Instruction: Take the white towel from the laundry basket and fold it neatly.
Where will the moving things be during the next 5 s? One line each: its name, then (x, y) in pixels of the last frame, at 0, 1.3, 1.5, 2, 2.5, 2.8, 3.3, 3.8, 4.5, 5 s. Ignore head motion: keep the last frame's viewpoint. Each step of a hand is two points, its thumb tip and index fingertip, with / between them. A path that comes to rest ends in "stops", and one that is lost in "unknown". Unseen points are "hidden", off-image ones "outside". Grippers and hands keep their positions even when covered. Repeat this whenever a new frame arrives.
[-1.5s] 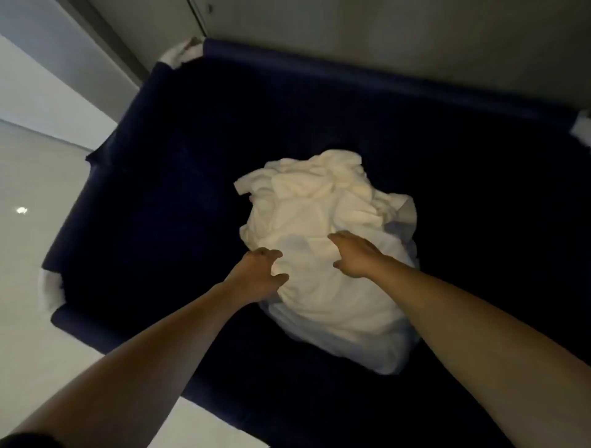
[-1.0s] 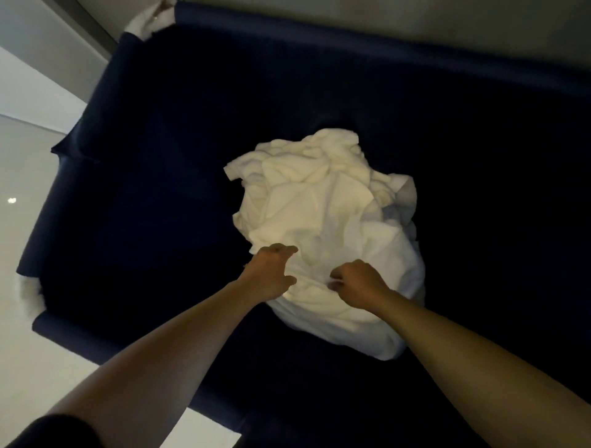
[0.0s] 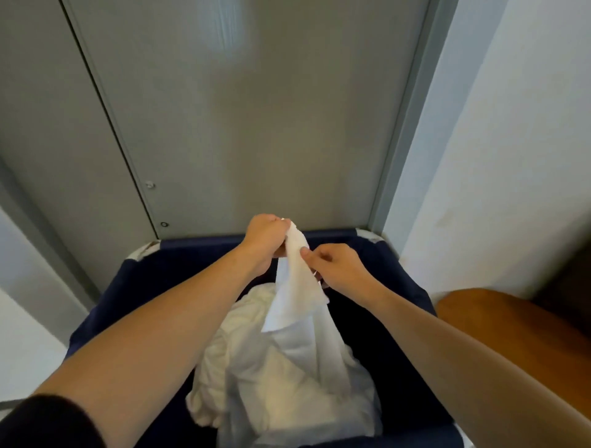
white towel: (300, 356) (370, 292) (373, 273) (358, 276) (352, 284) (352, 284) (358, 290) (356, 279) (359, 274) (364, 270)
left hand: (286, 225)/(291, 230) (344, 235)/(349, 239) (311, 237)/(315, 241) (358, 130)/(354, 142) (343, 193)/(337, 214) (313, 224)/(299, 232) (362, 168)/(355, 183) (329, 204)/(333, 217) (353, 160)/(346, 170) (308, 193)/(310, 199)
right hand: (301, 250)/(315, 272) (402, 163)/(397, 173) (441, 138)/(445, 147) (382, 150)/(381, 150) (386, 138)/(378, 149) (421, 149)/(413, 160) (345, 195)/(341, 185) (376, 142)/(381, 162) (352, 166)/(362, 181) (394, 145)/(398, 162)

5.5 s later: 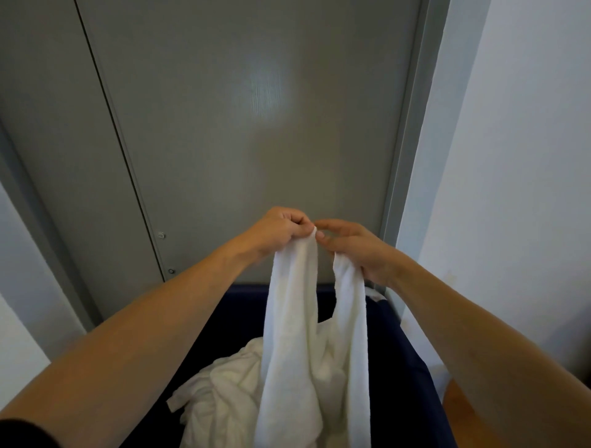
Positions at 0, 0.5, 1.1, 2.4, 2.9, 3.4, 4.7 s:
white towel: (312, 356) (317, 347) (304, 351) (323, 334) (311, 351) (316, 357) (308, 365)
left hand: (311, 228)/(308, 240) (273, 271)/(270, 278) (312, 232)/(314, 238) (266, 246)/(262, 253) (310, 231)/(306, 243) (301, 246)/(299, 251) (310, 255)/(316, 258)
right hand: (313, 233)/(306, 234) (362, 214)/(368, 228) (312, 232)/(320, 245) (361, 225)/(365, 242) (305, 245)/(304, 252) (329, 234)/(327, 247) (310, 257)/(317, 261)

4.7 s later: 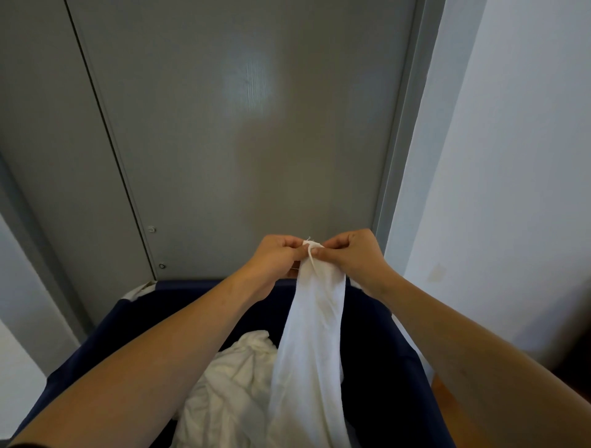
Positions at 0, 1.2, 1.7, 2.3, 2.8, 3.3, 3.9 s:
white towel: (310, 356) (300, 294) (296, 302) (282, 316) (286, 334) (287, 332) (297, 341)
left hand: (311, 247)/(316, 250) (294, 155)/(301, 154) (277, 184)/(282, 187) (266, 193)/(261, 210) (297, 215)/(291, 222) (265, 218)/(279, 216) (310, 248)/(294, 251)
right hand: (311, 249)/(318, 253) (305, 179)/(305, 180) (308, 234)/(323, 247) (300, 230)/(302, 228) (310, 253)/(315, 246) (326, 269)/(336, 287) (319, 259)/(328, 269)

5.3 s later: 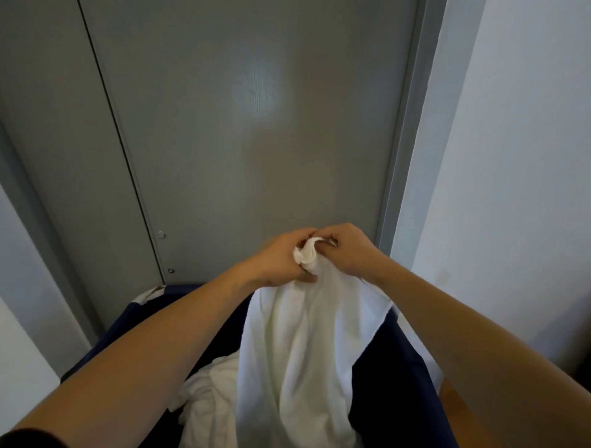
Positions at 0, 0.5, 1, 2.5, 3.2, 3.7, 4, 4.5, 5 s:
white towel: (303, 351) (295, 341) (293, 357) (322, 343) (318, 337) (321, 341) (320, 341) (310, 347) (294, 349)
left hand: (316, 278)/(325, 245) (295, 241)/(285, 245) (273, 224)/(270, 246) (320, 244)/(318, 237) (316, 223)/(316, 223) (314, 237)/(319, 226) (317, 234)/(326, 226) (303, 255)/(307, 240) (269, 245)/(271, 229)
right hand: (315, 242)/(306, 243) (353, 266)/(350, 262) (321, 260)/(306, 260) (326, 235)/(331, 238) (308, 234)/(318, 233) (311, 234)/(326, 235) (315, 229)/(332, 233) (312, 287)/(324, 286) (343, 346)/(357, 342)

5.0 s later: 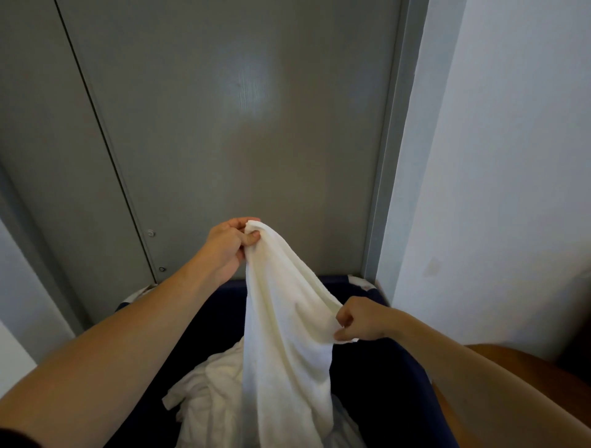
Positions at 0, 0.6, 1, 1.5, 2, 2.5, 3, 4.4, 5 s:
white towel: (286, 342) (280, 344) (291, 329) (319, 290) (313, 248) (337, 250) (396, 224) outside outside
left hand: (259, 239)/(260, 223) (243, 241)/(245, 226) (229, 230)/(229, 217) (236, 175)/(234, 170) (243, 139)/(245, 139) (242, 114)/(243, 117) (275, 5)/(276, 17) outside (588, 107)/(579, 110)
right hand: (335, 337)/(349, 332) (335, 334)/(349, 333) (378, 260)/(370, 253) (395, 176)/(394, 174) (429, 121)/(438, 147) (425, 105)/(422, 106) outside/(572, 2) unknown

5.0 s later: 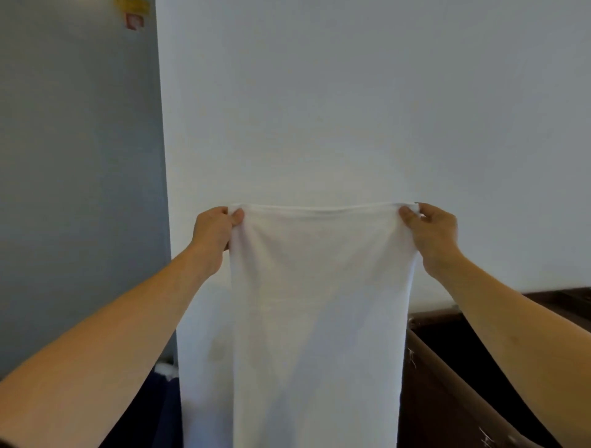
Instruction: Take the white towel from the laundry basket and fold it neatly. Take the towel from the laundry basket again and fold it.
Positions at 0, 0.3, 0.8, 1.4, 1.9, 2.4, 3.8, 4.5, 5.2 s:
white towel: (320, 328) (319, 297) outside outside outside outside outside outside outside
left hand: (240, 210)/(241, 211) (239, 212)/(242, 212) outside outside outside outside outside outside outside
right hand: (401, 207)/(401, 207) (406, 207)/(404, 212) outside outside outside outside outside outside outside

